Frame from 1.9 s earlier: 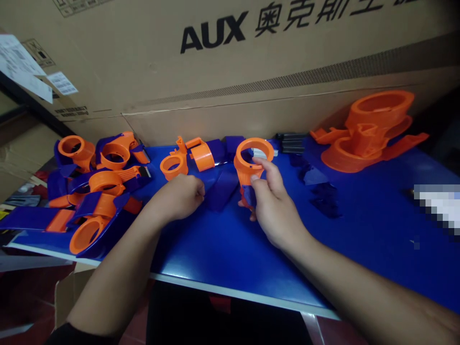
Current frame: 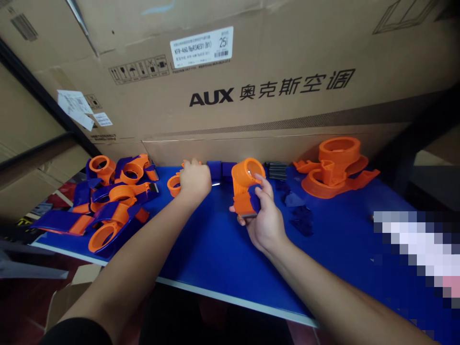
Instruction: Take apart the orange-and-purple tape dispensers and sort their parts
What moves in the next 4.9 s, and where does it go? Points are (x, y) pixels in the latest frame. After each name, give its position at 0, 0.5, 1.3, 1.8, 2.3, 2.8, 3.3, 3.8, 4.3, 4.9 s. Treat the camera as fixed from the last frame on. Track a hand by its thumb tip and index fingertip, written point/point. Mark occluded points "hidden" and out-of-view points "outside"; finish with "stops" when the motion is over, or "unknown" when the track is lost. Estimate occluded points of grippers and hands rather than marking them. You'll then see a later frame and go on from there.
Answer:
small orange dispenser body: (245, 184) (239, 184) (232, 183) (233, 187) (240, 189) (240, 191) (257, 184) (269, 181) (261, 183) (244, 183)
small purple end cap: (254, 199) (249, 200) (233, 211) (231, 212) (234, 215) (232, 212) (220, 195) hidden hidden hidden
black roller: hidden hidden hidden hidden hidden hidden (252, 211) (259, 212) (251, 212) (232, 210)
left hand: (204, 172)/(203, 172) (233, 194)/(229, 186) (238, 220)/(236, 207) (240, 214)/(233, 211) (242, 212)/(237, 210) (238, 207)/(232, 206) (229, 192)/(224, 196) unknown
right hand: (255, 186)/(254, 173) (250, 187)/(247, 174) (239, 192)/(231, 179) (242, 194)/(231, 186) (239, 207)/(236, 186) (240, 207)/(236, 187) (255, 199)/(256, 171) (265, 197)/(264, 169) (259, 198)/(255, 172) (241, 195)/(235, 181)

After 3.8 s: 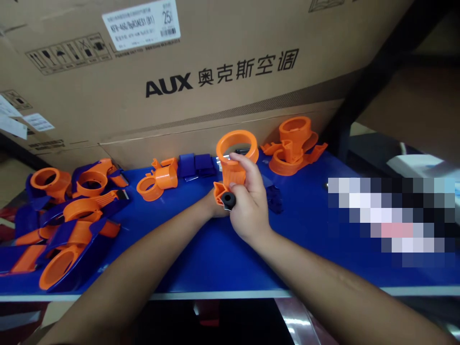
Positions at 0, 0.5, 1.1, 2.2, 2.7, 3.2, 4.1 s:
small orange dispenser body: (234, 167) (228, 170) (216, 173) (239, 154) (240, 157) (224, 169) (264, 146)
black roller: (229, 200) (222, 202) (205, 203) hidden hidden hidden hidden
metal cutting blade: (226, 210) (221, 211) hidden (224, 196) (224, 197) (227, 183) (229, 166)
right hand: (232, 184)/(227, 156) (228, 186)/(221, 160) (213, 186)/(205, 173) (235, 171)/(229, 151) (234, 172)/(228, 153) (226, 175)/(215, 164) (258, 155)/(256, 137)

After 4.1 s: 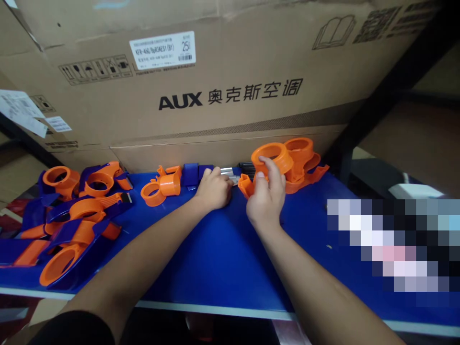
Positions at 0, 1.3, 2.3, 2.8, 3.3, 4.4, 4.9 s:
small orange dispenser body: (267, 165) (158, 168) (149, 170) stops
large orange dispenser body: (67, 260) (67, 260) (74, 249) (92, 245) (92, 242) (100, 237) (98, 223)
curved purple dispenser cover: (89, 255) (89, 255) (96, 249) (111, 250) (110, 245) (119, 239) (101, 227)
left hand: (231, 187)/(230, 189) (152, 175)/(153, 172) (87, 256)/(86, 248) (95, 254)/(99, 249) (94, 249)/(99, 243) (107, 241)/(108, 243) (85, 235)/(88, 235)
right hand: (262, 173)/(260, 156) (204, 211)/(200, 182) (194, 221)/(191, 192) (194, 224)/(189, 196) (194, 226)/(188, 199) (194, 226)/(187, 201) (195, 227)/(187, 203)

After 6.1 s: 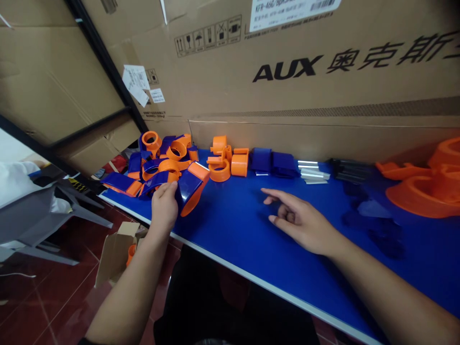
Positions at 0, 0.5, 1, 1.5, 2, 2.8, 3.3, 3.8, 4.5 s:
large orange dispenser body: (193, 192) (213, 209) (307, 225) (310, 234) (308, 243) (310, 249) (305, 231) (308, 225) (303, 229)
curved purple dispenser cover: (187, 186) (198, 204) (285, 212) (286, 220) (281, 237) (281, 234) (283, 211) (274, 187) (270, 165)
left hand: (176, 181)/(179, 187) (196, 192)/(199, 202) (279, 195)/(276, 211) (278, 194)/(281, 191) (288, 208)/(290, 210) (286, 209)/(283, 214) (289, 202)/(295, 188) (282, 180)/(277, 164) (288, 144)/(271, 141)
right hand: (268, 214)/(261, 190) (267, 212)/(259, 192) (306, 177)/(293, 184) (296, 184)/(289, 186) (290, 190)/(293, 203) (290, 192)/(293, 206) (308, 182)/(305, 190) (324, 177)/(313, 185) (311, 181)/(303, 189)

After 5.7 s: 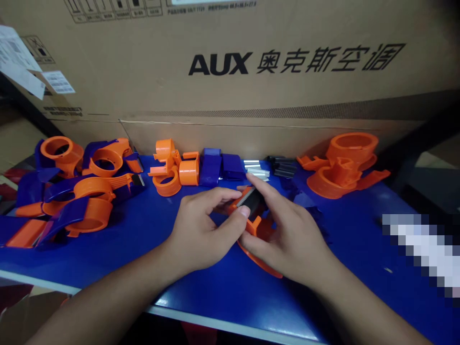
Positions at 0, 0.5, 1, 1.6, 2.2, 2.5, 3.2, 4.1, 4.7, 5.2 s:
large orange dispenser body: (257, 235) (259, 232) (255, 243) (252, 244) (252, 247) (258, 260) (255, 270) (253, 297) (258, 315) (269, 319)
small purple end cap: hidden hidden hidden (263, 198) (254, 202) (253, 212) (242, 221) (235, 242) hidden hidden
black roller: (252, 203) (251, 205) (250, 203) (243, 200) (237, 196) (237, 205) hidden hidden hidden hidden
left hand: (244, 209)/(246, 196) (244, 212)/(250, 202) (250, 219)/(249, 199) (235, 206)/(241, 190) (232, 196)/(240, 188) (234, 199)/(239, 199) (253, 238)/(261, 211) (251, 242)/(269, 233) (240, 238)/(259, 243) (259, 257)/(252, 253)
right hand: (242, 226)/(247, 174) (240, 228)/(257, 166) (238, 230)/(243, 179) (247, 211)/(240, 191) (237, 215)/(234, 194) (234, 220)/(227, 196) (248, 222)/(246, 216) (248, 238)/(246, 220) (248, 243)/(241, 230) (245, 246)/(237, 242)

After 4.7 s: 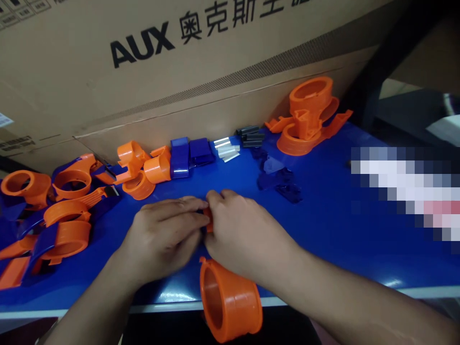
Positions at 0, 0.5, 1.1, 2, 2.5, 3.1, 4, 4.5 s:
large orange dispenser body: (229, 287) (240, 288) (249, 294) (236, 260) (230, 245) (229, 238) (223, 239) (219, 232)
small purple end cap: hidden hidden hidden (282, 165) (286, 141) hidden hidden hidden
black roller: hidden hidden hidden hidden hidden (194, 193) (201, 191) (218, 147)
left hand: (196, 221)/(211, 221) (217, 234)/(211, 232) (215, 219)/(207, 230) (273, 173)/(275, 165) (302, 148)/(298, 144) (203, 198)/(204, 181) (201, 193)/(203, 191) (217, 135)/(215, 142)
right hand: (215, 223)/(209, 212) (214, 226)/(207, 224) (210, 229)/(213, 240) unknown

